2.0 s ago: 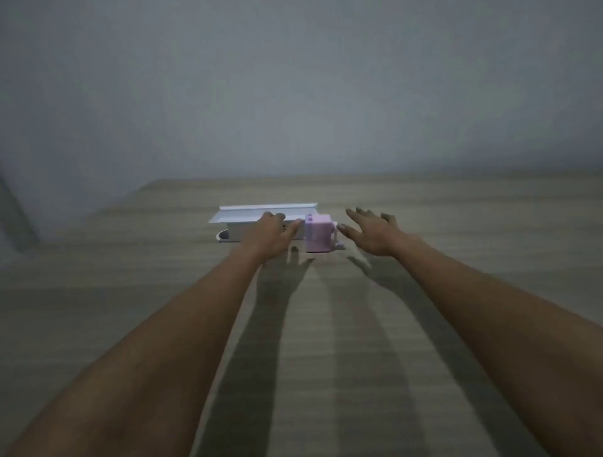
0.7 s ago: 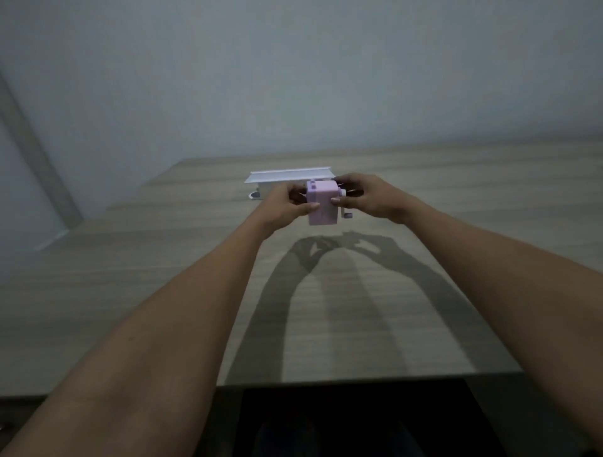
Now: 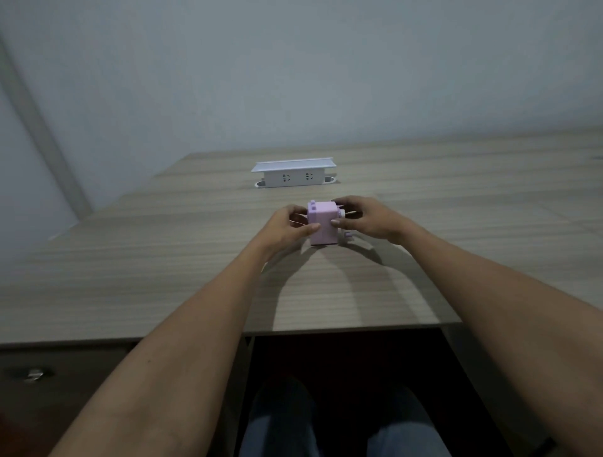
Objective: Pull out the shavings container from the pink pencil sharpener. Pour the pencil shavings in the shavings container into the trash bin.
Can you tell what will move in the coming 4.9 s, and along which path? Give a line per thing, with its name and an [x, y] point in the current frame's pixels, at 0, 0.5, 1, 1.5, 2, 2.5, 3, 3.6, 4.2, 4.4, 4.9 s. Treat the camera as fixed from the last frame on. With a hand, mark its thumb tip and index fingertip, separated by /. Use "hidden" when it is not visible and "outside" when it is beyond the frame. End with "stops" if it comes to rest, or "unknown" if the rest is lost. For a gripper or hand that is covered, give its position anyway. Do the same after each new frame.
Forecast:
translucent pink shavings container: hidden hidden [299, 233] [288, 195] [362, 160] [524, 185] outside outside outside outside outside
left hand: [315, 229]/[308, 214] [318, 242]/[313, 223] [295, 242]/[288, 222] [285, 206]/[274, 188] [354, 172]/[345, 150] [517, 198]/[502, 182] outside outside outside outside outside
right hand: [336, 224]/[333, 205] [334, 237]/[334, 218] [336, 238]/[337, 219] [330, 204]/[335, 181] [374, 167]/[372, 146] [550, 203]/[545, 174] outside outside outside outside outside

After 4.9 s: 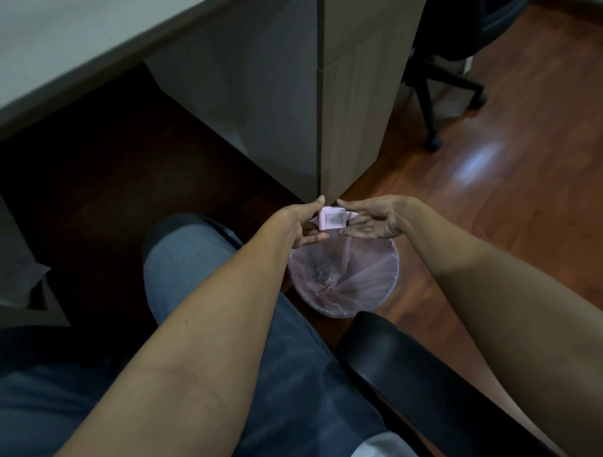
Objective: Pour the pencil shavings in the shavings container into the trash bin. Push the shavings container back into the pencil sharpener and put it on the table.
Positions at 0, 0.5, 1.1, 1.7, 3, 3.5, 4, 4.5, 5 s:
translucent pink shavings container: [333, 218] [336, 201] [374, 42] outside outside outside outside outside hidden
left hand: [327, 199]/[326, 218] [332, 199]/[326, 209] [366, 74]/[354, 47] outside outside outside outside outside outside
right hand: [336, 203]/[340, 223] [344, 202]/[339, 205] [394, 73]/[384, 34] outside outside outside outside outside outside

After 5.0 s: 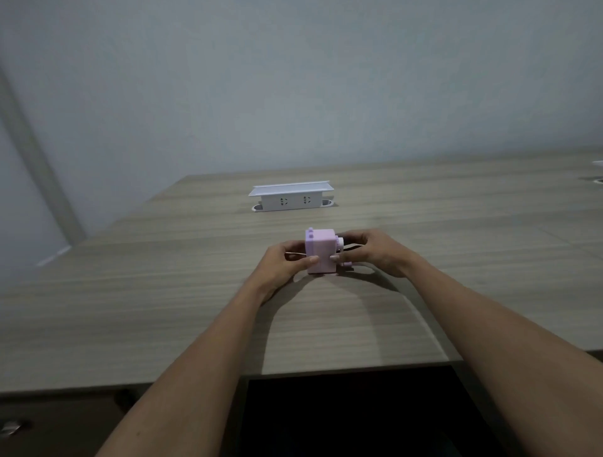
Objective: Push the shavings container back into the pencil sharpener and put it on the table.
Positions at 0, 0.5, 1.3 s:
pink pencil sharpener: [322, 251] [332, 208] [331, 202]
left hand: [317, 260]/[315, 242] [326, 214]/[324, 201] [327, 208]/[321, 202]
right hand: [338, 262]/[330, 240] [343, 217]/[339, 198] [339, 207]/[337, 195]

